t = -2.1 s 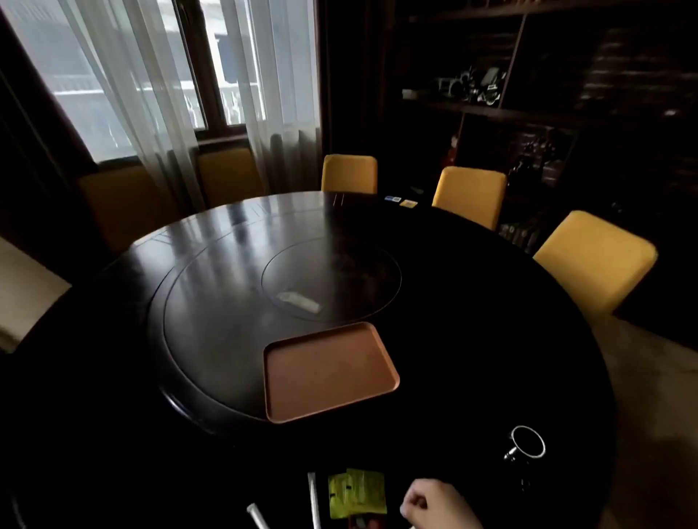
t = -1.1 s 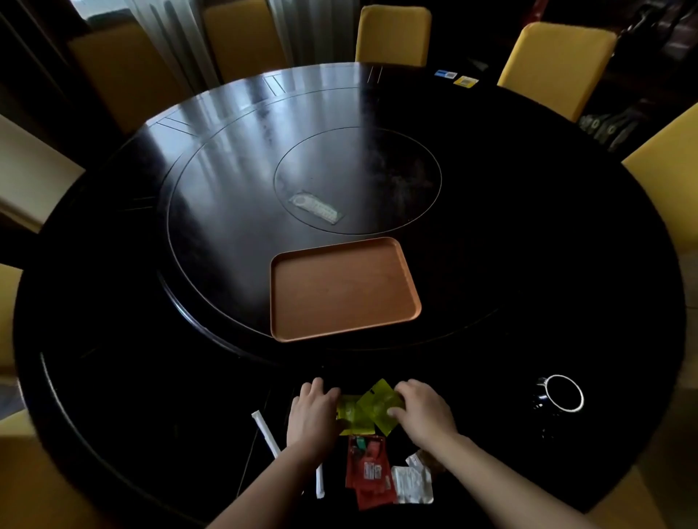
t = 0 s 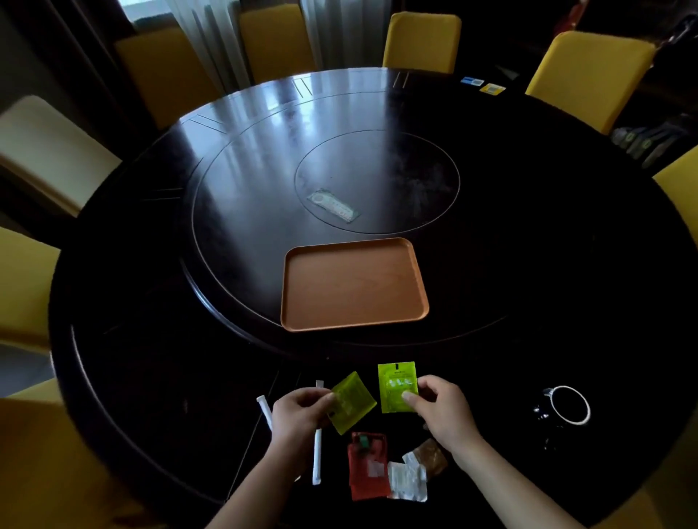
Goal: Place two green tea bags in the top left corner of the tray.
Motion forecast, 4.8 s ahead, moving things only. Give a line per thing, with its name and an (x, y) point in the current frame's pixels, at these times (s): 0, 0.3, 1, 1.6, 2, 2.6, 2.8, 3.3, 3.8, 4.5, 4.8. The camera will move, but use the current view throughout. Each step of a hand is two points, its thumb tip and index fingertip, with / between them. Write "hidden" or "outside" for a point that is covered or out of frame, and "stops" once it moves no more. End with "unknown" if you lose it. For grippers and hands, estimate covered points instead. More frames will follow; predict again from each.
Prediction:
green tea bag: (349, 401) (317, 348) (328, 282) (322, 291) (320, 279) (313, 273) (313, 274) (306, 265) stops
green tea bag: (398, 387) (380, 335) (364, 266) (365, 275) (355, 274) (349, 268) (347, 268) (334, 263) stops
left hand: (331, 398)/(331, 398) (301, 339)/(303, 342) (314, 282)/(316, 280) (317, 316)/(325, 299) (312, 299)/(318, 287) (314, 292)/(317, 286) (310, 301)/(314, 288) (309, 278)/(309, 277) (308, 281)/(311, 275) (302, 288)/(304, 277) (312, 379)/(316, 370)
right hand: (403, 393)/(407, 396) (388, 343)/(388, 344) (366, 283)/(371, 276) (370, 291)/(367, 278) (353, 289)/(358, 275) (351, 282)/(352, 267) (347, 280)/(348, 267) (330, 275)/(334, 263) (330, 273)/(334, 259) (343, 279)/(347, 269) (372, 360)/(373, 350)

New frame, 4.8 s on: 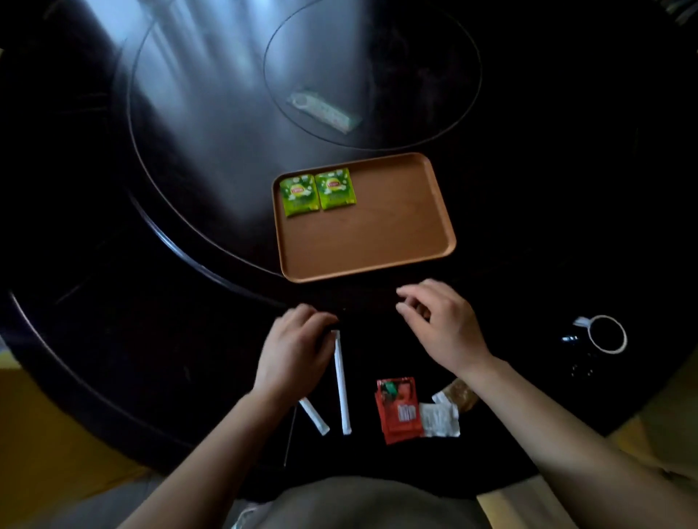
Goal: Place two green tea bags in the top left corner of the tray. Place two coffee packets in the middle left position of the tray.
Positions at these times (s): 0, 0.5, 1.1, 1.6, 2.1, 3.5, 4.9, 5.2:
red coffee packet: (399, 420) (395, 421) (402, 416) (393, 404) (314, 261) (327, 246) (311, 234) (309, 232)
red coffee packet: (399, 404) (397, 404) (437, 378) (435, 361) (387, 260) (372, 237) (344, 229) (344, 228)
left hand: (335, 342)/(336, 329) (398, 429)/(388, 403) (398, 413)/(383, 406) (372, 399)/(377, 399) (299, 264)/(299, 262) (324, 257)/(333, 234) (311, 255)/(315, 243) (315, 249)/(314, 245)
right hand: (402, 315)/(402, 302) (400, 423)/(403, 371) (445, 379)/(449, 378) (450, 357)/(450, 355) (403, 257)/(403, 253) (389, 239)/(374, 224) (347, 237)/(349, 220) (346, 240)/(350, 221)

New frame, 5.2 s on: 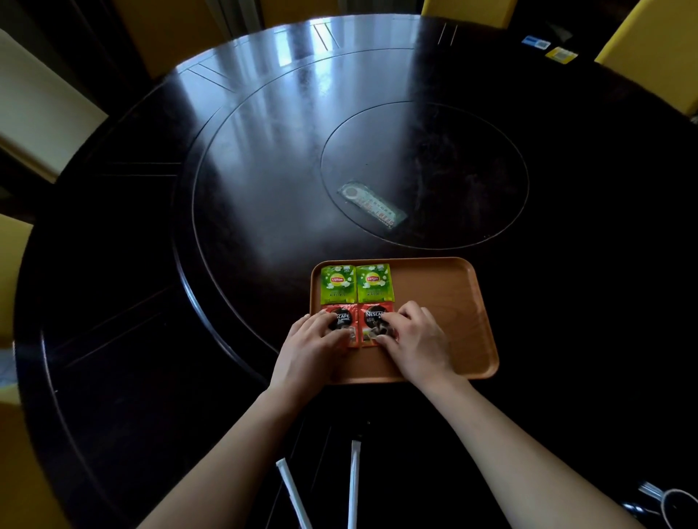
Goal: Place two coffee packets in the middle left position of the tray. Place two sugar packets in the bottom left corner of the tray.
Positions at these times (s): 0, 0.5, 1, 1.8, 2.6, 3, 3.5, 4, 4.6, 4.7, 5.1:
brown and white sugar packet: outside outside outside outside outside (457, 493) (385, 362) (353, 364) (338, 364) stops
brown and white sugar packet: outside outside outside outside outside (373, 492) (317, 407) (297, 397) (304, 392) (315, 381) (378, 358)
left hand: (346, 347)/(345, 339) (340, 348)/(341, 333) (346, 379)/(351, 362) outside outside (364, 504)/(361, 510) (306, 411)/(303, 417) (285, 400)/(282, 402) (298, 397)/(294, 396) (308, 394)/(304, 393) (308, 369)/(311, 361)
right hand: (379, 339)/(384, 319) (378, 336)/(385, 317) (407, 364)/(411, 349) outside outside (463, 508)/(470, 513) (395, 365)/(389, 351) (364, 361)/(368, 350) (341, 359)/(345, 362) (334, 358)/(337, 367) (389, 357)/(386, 345)

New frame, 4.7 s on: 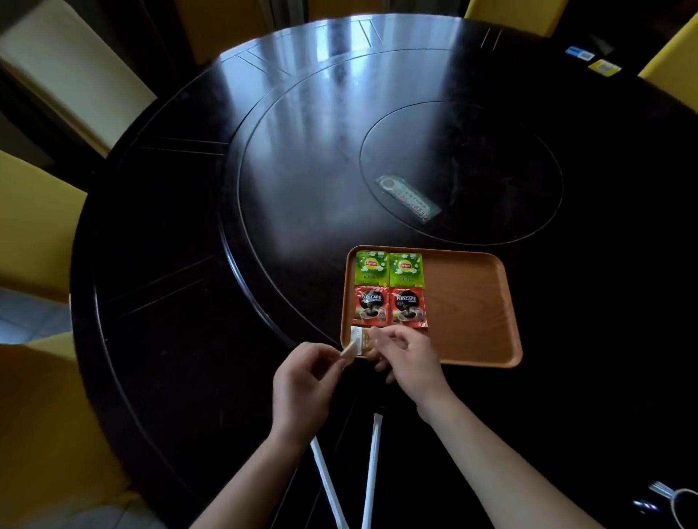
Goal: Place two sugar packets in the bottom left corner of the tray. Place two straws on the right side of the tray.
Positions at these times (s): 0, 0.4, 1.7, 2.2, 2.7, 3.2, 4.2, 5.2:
brown and white sugar packet: (350, 351) (408, 338) (427, 346) (413, 340) stops
white paper-wrapped straw: (327, 480) (327, 480) (327, 480) (327, 480) (327, 480) (327, 480) (326, 477) (355, 450)
white paper-wrapped straw: (372, 472) (372, 472) (372, 472) (372, 472) (372, 472) (372, 472) (372, 476) (437, 456)
left hand: (345, 361)/(343, 359) (345, 339)/(347, 332) (317, 305)/(310, 285) (319, 305)/(310, 286) (324, 306)/(309, 286) (324, 306)/(309, 285) (339, 466)/(316, 483) (360, 442)/(362, 456)
right hand: (372, 331)/(372, 340) (421, 337)/(418, 326) (435, 338)/(446, 332) (414, 339)/(431, 330) (406, 342)/(423, 332) (409, 343)/(425, 333) (360, 476)/(386, 477) (441, 458)/(445, 468)

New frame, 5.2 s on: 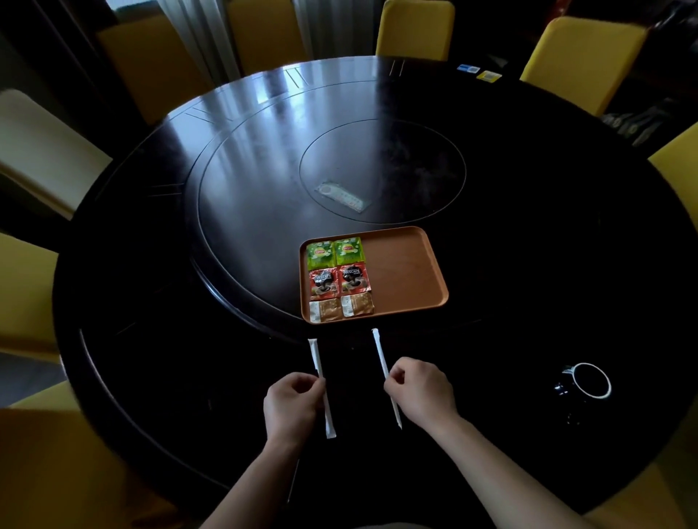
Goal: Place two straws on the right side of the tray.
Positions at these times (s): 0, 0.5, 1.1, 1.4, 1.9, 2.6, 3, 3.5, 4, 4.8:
brown rectangular tray: (372, 275) (372, 275) (372, 275) (372, 275) (372, 275) (371, 275) (372, 275) (375, 264) (381, 228) (384, 212)
white paper-wrapped straw: (322, 388) (356, 315) (382, 268) stops
white paper-wrapped straw: (387, 377) (418, 322) (410, 259) stops
left hand: (323, 378)/(325, 387) (359, 303)/(358, 306) (381, 261)/(380, 257) (384, 264)/(381, 265) (333, 281)/(327, 278) (306, 292)/(304, 295) (304, 294)/(310, 297) (304, 278)/(310, 281) (317, 237)/(320, 239) (345, 232)/(330, 225)
right hand: (389, 377)/(394, 384) (419, 321)/(422, 327) (410, 259)/(413, 264) (407, 261)/(410, 264) (441, 273)/(443, 276) (439, 276)/(445, 280) (440, 277)/(445, 283) (444, 269)/(447, 275) (444, 236)/(447, 242) (430, 234)/(446, 225)

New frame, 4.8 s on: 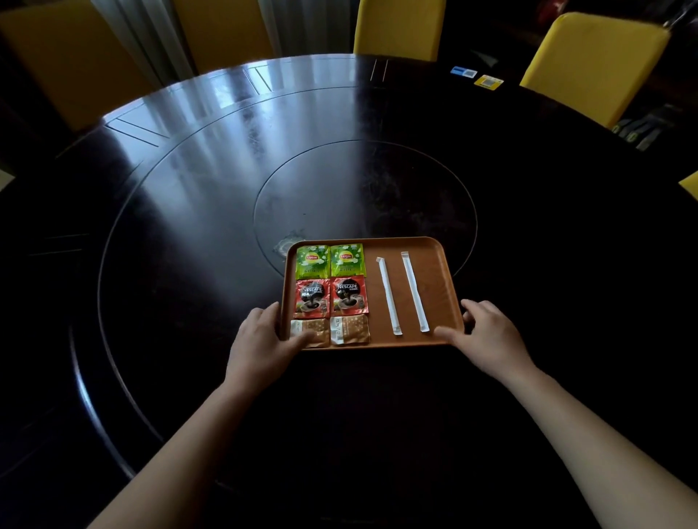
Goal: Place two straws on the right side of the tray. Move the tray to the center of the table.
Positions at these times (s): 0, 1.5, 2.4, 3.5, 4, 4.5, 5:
brown rectangular tray: (371, 292) (365, 239) (362, 228) (358, 212) stops
left hand: (313, 332)/(291, 318) (317, 284)/(294, 267) (316, 271)/(293, 256) (315, 251)/(291, 240) (347, 333)/(329, 301) (403, 442)/(385, 386) (400, 438)/(384, 386)
right hand: (438, 328)/(459, 310) (414, 282)/(438, 263) (410, 268)/(432, 250) (405, 246)/(424, 230) (424, 273)/(441, 257) (536, 495)/(538, 499) outside

